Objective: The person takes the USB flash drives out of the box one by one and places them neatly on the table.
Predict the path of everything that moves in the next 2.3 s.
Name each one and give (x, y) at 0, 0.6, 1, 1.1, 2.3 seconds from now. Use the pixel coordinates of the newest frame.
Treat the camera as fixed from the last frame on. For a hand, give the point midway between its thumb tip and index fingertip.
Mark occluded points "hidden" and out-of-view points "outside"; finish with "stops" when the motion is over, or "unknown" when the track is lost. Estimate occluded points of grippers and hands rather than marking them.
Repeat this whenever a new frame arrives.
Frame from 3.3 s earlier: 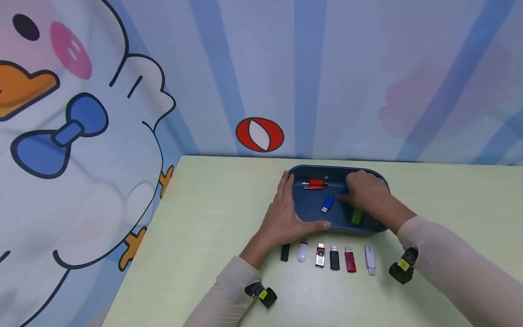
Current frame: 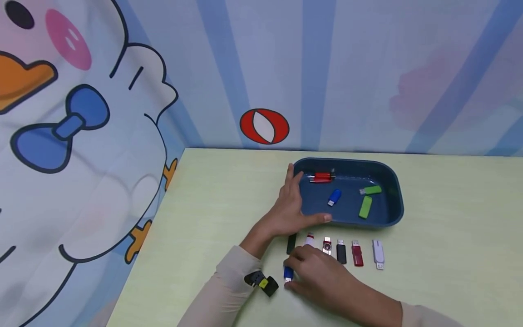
right hand: (284, 267) (283, 271) (285, 267) (288, 261) (333, 190)

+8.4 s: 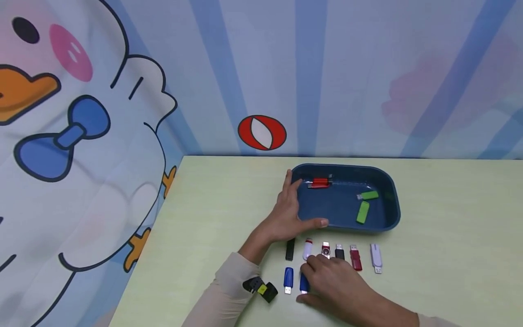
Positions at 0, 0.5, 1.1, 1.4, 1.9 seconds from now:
right hand: (296, 277) (297, 276) (301, 257) (315, 236) (341, 208)

